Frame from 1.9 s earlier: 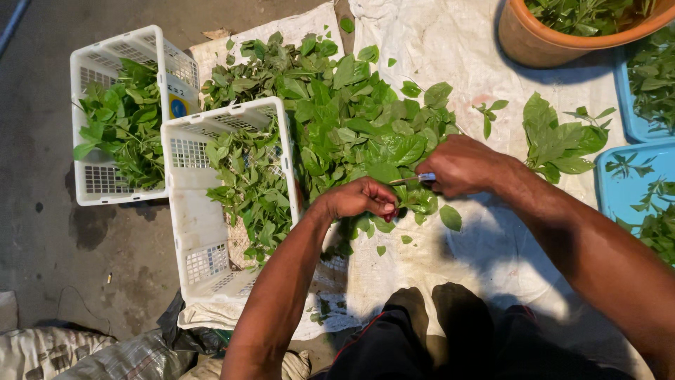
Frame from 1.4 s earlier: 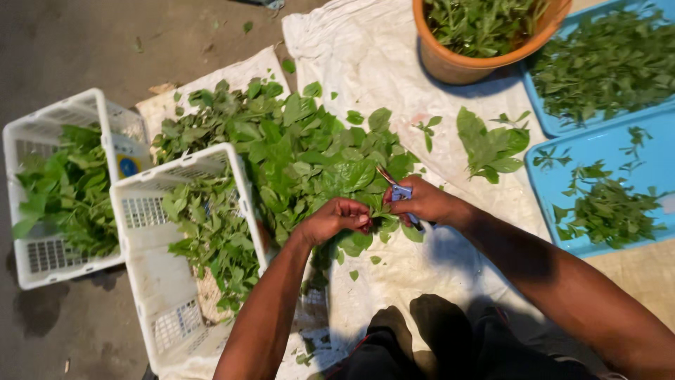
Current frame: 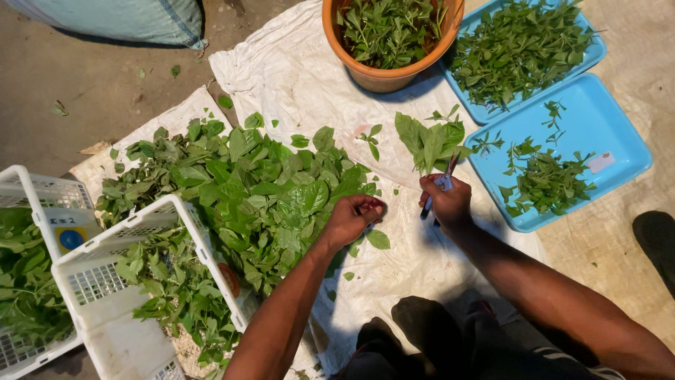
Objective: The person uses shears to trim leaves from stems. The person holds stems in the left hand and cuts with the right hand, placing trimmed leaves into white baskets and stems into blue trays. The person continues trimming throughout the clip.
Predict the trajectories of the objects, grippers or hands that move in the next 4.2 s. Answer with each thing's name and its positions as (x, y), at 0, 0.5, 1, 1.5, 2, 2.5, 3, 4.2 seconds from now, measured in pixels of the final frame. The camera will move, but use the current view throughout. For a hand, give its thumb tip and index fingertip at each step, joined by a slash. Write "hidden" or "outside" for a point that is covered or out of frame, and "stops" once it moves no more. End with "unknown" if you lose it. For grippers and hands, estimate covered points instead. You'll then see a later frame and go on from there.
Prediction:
blue-handled pruning shears: (443, 184) (404, 195) (381, 214) (370, 204) (365, 219) (360, 215) (356, 203) (352, 204)
broad-leaved green sprig: (426, 158) (391, 171) (353, 170) (350, 176) (331, 176) (330, 177) (327, 181) (337, 209)
left hand: (381, 210)/(383, 206) (381, 196)/(380, 188) (344, 192)/(340, 189) (339, 198)/(334, 193) (320, 196)/(315, 195) (317, 197)/(311, 194) (319, 199)/(313, 194) (330, 221)/(336, 221)
right hand: (420, 176)/(422, 179) (385, 199)/(385, 197) (375, 227)/(376, 216) (369, 217)/(373, 210) (360, 236)/(361, 230) (351, 231)/(351, 225) (342, 217)/(345, 213) (361, 215)/(347, 207)

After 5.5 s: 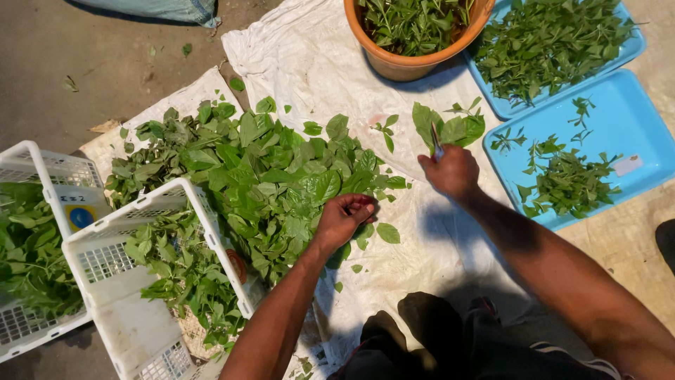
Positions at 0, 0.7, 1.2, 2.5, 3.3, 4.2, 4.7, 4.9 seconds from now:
blue-handled pruning shears: (438, 150) (425, 186) (409, 176) (393, 173) (381, 190) (371, 208) stops
slender leafy green sprig: hidden (398, 161) (370, 164) (365, 169) (358, 173) (347, 177) (348, 184) (346, 184)
left hand: (373, 209)/(375, 203) (386, 193)/(388, 185) (371, 188)/(374, 185) (360, 192)/(362, 186) (345, 191)/(344, 184) (331, 188)/(326, 181) stops
right hand: (418, 158)/(436, 161) (401, 190)/(401, 187) (388, 183)/(383, 179) (371, 182)/(374, 176) (381, 203)/(383, 195) (369, 225)/(369, 217) (363, 218)/(365, 209) (364, 223)/(366, 217)

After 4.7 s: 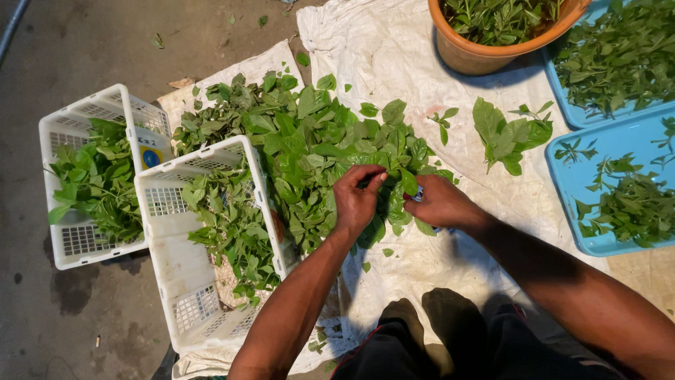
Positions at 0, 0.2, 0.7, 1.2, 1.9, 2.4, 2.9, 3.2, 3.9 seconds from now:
blue-handled pruning shears: (416, 194) (414, 196) (416, 184) (413, 175) (421, 199) (432, 181) (518, 76) (454, 127) (443, 168)
slender leafy green sprig: (399, 169) (396, 169) (398, 171) (390, 173) (389, 175) (413, 176) hidden hidden hidden
small narrow-leaved sprig: (443, 121) (443, 121) (443, 121) (443, 121) (443, 121) (443, 121) (443, 121) (444, 121) (418, 164)
left hand: (384, 175)/(382, 168) (380, 173)/(378, 167) (382, 177)/(381, 170) (377, 180)/(375, 173) (376, 178)/(376, 172) (405, 181)/(404, 177) (415, 189)/(417, 180) (411, 192)/(411, 185) (412, 159)/(410, 149)
right hand: (407, 206)/(410, 198) (406, 210)/(409, 205) (407, 204)/(408, 194) (411, 194)/(412, 179) (433, 209)/(430, 207) (411, 185)/(413, 188) (484, 77)/(483, 75) (432, 137)/(453, 132) (420, 179)/(425, 177)

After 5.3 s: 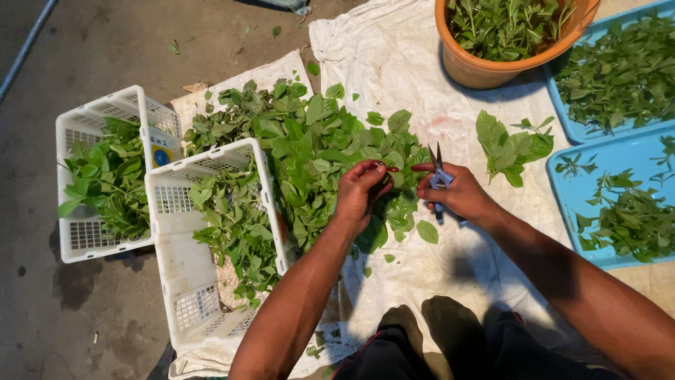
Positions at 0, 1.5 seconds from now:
blue-handled pruning shears: (439, 179) (409, 187)
left hand: (382, 170)/(383, 165) (369, 177)/(378, 172)
right hand: (420, 195)/(412, 170) (399, 199)/(403, 189)

